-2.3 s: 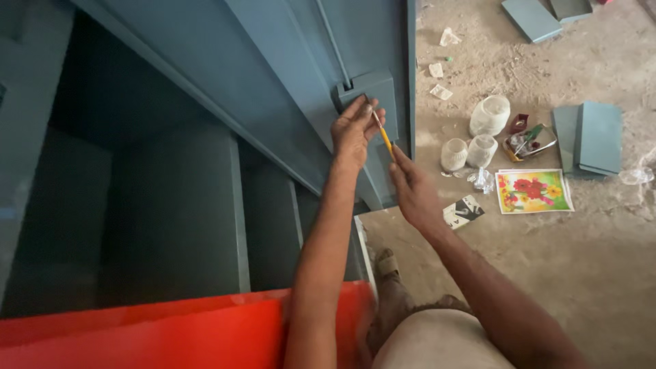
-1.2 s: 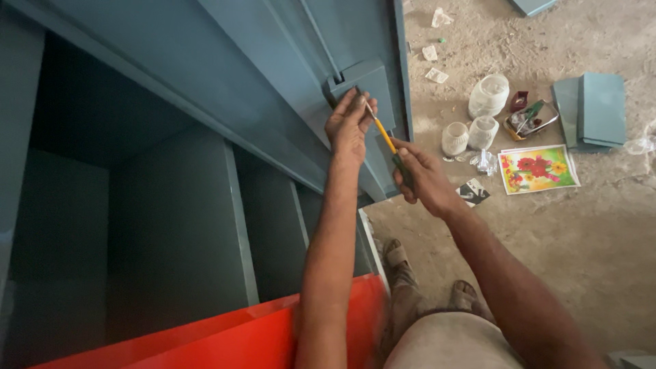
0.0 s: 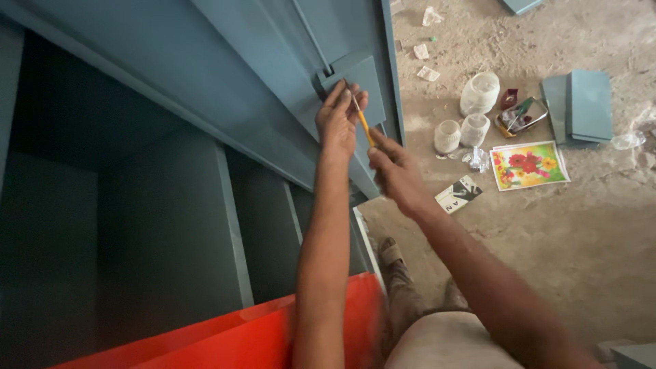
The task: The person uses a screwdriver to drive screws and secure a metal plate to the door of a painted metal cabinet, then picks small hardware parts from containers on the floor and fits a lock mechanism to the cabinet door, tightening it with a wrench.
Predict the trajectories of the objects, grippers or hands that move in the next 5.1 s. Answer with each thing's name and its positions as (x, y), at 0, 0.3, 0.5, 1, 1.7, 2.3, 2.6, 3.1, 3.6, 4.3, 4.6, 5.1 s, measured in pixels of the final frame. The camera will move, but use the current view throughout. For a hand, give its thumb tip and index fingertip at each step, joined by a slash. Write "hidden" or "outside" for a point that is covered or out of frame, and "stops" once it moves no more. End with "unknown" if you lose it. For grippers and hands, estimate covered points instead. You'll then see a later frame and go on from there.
screwdriver with yellow shaft and green handle: (369, 136) (362, 120) (358, 111) (363, 120) (355, 123) (356, 120) (359, 119) (386, 164) (373, 163) (367, 164) (371, 162) (376, 160)
blue-grey metal cabinet door: (287, 70) (281, 64) (275, 66) (270, 72) (267, 76) (267, 73) (266, 73) (267, 78) (262, 85) (268, 85) (276, 95) (283, 94)
blue-grey metal lock cover plate: (356, 88) (346, 78) (342, 78) (341, 82) (341, 86) (339, 85) (338, 86) (336, 93) (328, 97) (331, 96) (335, 98) (340, 95)
left hand: (348, 89)/(346, 78) (348, 89)/(347, 76) (348, 91)/(342, 77) (341, 87)/(334, 71) (338, 91)/(333, 79) (335, 91)/(330, 79) (338, 88)/(335, 78) (353, 130)/(348, 122) (356, 129)/(354, 121) (355, 129)/(354, 122) (359, 131)/(360, 125) (366, 130)/(370, 125)
right hand: (372, 154)/(370, 133) (363, 141)/(363, 119) (363, 134)/(361, 112) (374, 128)/(362, 119) (362, 143)/(357, 128) (358, 145)/(355, 123) (367, 145)/(360, 127) (385, 168)/(384, 162) (374, 165)/(373, 158) (367, 170)/(366, 162) (372, 168)/(372, 161) (381, 167)/(372, 161)

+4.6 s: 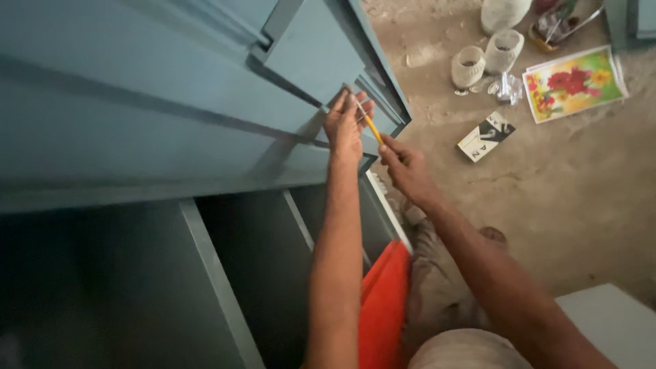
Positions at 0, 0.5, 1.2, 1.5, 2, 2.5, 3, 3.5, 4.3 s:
screwdriver with yellow shaft and green handle: (376, 133) (382, 133) (384, 127) (387, 126) (386, 126) (393, 123) (385, 124) (380, 112) (385, 116)
blue-grey metal cabinet door: (231, 77) (237, 74) (244, 72) (256, 83) (263, 99) (263, 99) (263, 99) (284, 121) (317, 141)
blue-grey metal lock cover plate: (312, 53) (316, 47) (323, 43) (324, 52) (320, 59) (321, 62) (329, 72) (337, 67) hidden
left hand: (352, 92)/(352, 82) (361, 87)/(366, 79) (351, 73)/(356, 71) (348, 71)/(354, 71) (354, 80)/(364, 76) (363, 85)/(369, 82) (363, 90)/(369, 93) (359, 74)/(361, 77) (423, 146)/(406, 137)
right hand: (379, 143)/(377, 130) (391, 142)/(377, 133) (391, 140)/(382, 127) (396, 137)/(386, 127) (401, 144)/(384, 144) (402, 140)/(405, 131) (395, 133)/(385, 140) (380, 114)/(377, 120) (364, 104)/(361, 106)

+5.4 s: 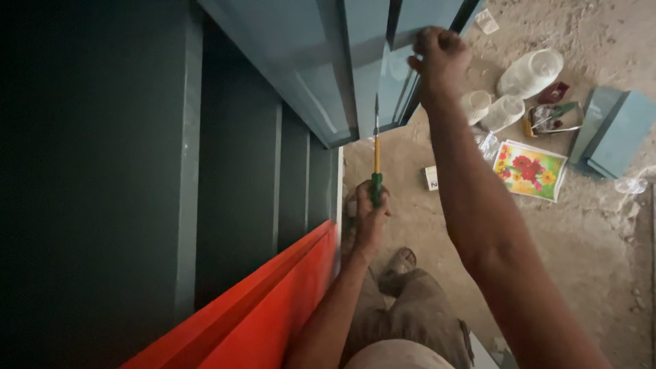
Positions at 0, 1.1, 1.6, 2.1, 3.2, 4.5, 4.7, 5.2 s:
screwdriver with yellow shaft and green handle: (377, 160) (378, 152) (379, 152) (375, 149) (362, 152) (425, 133) (447, 118) (460, 71)
blue-grey metal cabinet door: (343, 51) (346, 37) stops
blue-grey metal lock cover plate: (422, 16) (429, 11) (427, 11) (429, 8) (429, 7) outside stops
left hand: (387, 192)/(379, 180) (385, 185)/(380, 174) (385, 184)/(383, 173) (380, 179)/(383, 172) (364, 177)/(377, 175) (272, 157)/(260, 154) (248, 160)/(228, 163) (392, 27)/(392, 5)
right hand: (426, 18)/(424, 23) (437, 19)/(429, 38) (425, 36)/(430, 32) (428, 30)/(416, 40) (437, 25)/(429, 43) (419, 154)/(411, 142) (441, 154)/(450, 134) (465, 109)/(470, 85)

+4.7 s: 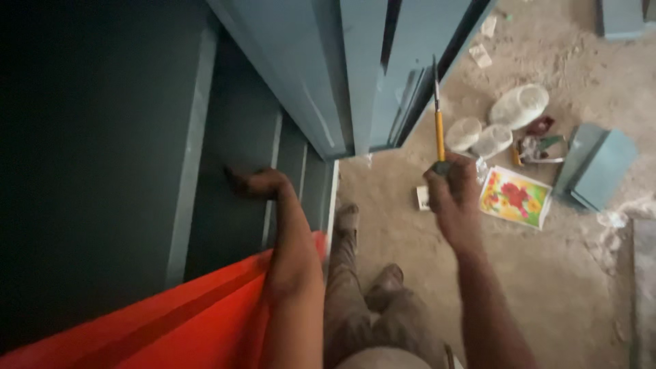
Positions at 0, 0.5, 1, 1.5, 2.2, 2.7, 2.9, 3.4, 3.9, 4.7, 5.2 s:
screwdriver with yellow shaft and green handle: (441, 141) (455, 99) (454, 85) (440, 87) (453, 77) (464, 70) (463, 70) (456, 79) (458, 73) stops
blue-grey metal cabinet door: (354, 56) (354, 56) (357, 1) outside outside outside (336, 17) stops
blue-grey metal lock cover plate: (422, 31) (422, 31) (431, 10) (421, 15) (411, 20) (405, 23) (399, 28) (403, 40) (401, 37) (406, 38) (406, 34)
left hand: (247, 162)/(227, 163) (397, 51)/(398, 32) (441, 11)/outside (425, 17)/outside (414, 23)/(420, 10) (415, 17)/(422, 0) (416, 15)/(425, 3) (417, 23)/(420, 12) (412, 23)/(415, 9) (421, 27)/(427, 20) (420, 20)/(433, 13)
right hand: (432, 175)/(443, 157) (457, 134)/(464, 112) (467, 116)/(455, 100) (452, 117)/(443, 100) (450, 113)/(459, 94) (470, 97)/(476, 87) (462, 110)/(464, 96) (450, 124)/(457, 98) (451, 111)/(462, 94) (455, 108)/(465, 87) (454, 108)/(465, 80)

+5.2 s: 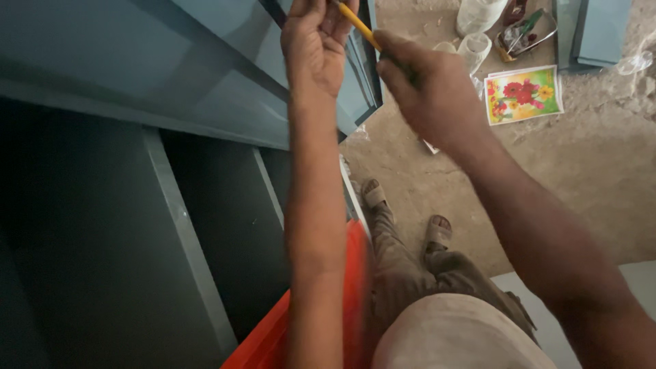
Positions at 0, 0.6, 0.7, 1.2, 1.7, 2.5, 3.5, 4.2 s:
screwdriver with yellow shaft and green handle: (366, 32) (365, 35) (363, 30) (367, 42) (361, 48) (368, 37) (355, 40) (354, 52)
blue-grey metal cabinet door: (234, 49) (234, 49) (234, 49) (234, 49) (217, 45) (203, 43) (209, 33) (221, 33)
left hand: outside outside outside outside (294, 5)/outside outside outside (283, 3)/outside
right hand: (382, 69)/(378, 38) (389, 72)/(382, 44) (386, 75)/(384, 47) (397, 70)/(385, 53) (380, 83)/(377, 59) (385, 56)/(371, 37) (370, 76)/(364, 51) (367, 87)/(365, 62)

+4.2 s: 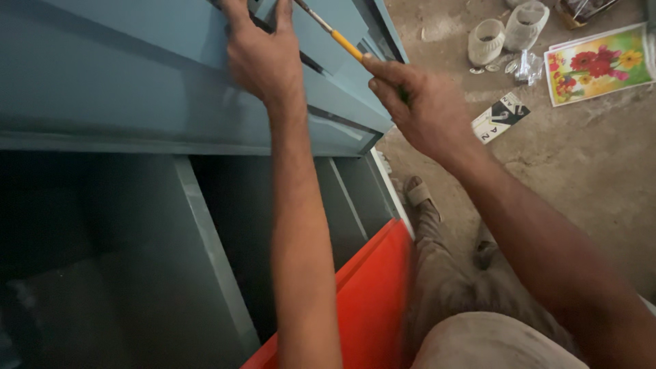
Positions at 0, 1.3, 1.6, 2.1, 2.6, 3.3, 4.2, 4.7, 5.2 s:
screwdriver with yellow shaft and green handle: (354, 51) (379, 58) (383, 77) (398, 67) (414, 19) outside outside outside outside
blue-grey metal cabinet door: (205, 62) (205, 62) (205, 62) (217, 36) (223, 25) (237, 41) stops
blue-grey metal lock cover plate: (311, 29) (328, 20) (326, 22) (324, 8) (314, 0) outside outside outside outside
left hand: (285, 11)/outside outside (296, 3)/outside (306, 5)/outside outside outside outside outside outside
right hand: (372, 87)/(367, 60) (391, 89)/(394, 62) (403, 109)/(406, 83) (418, 101)/(429, 73) (445, 51)/(449, 18) outside outside outside outside

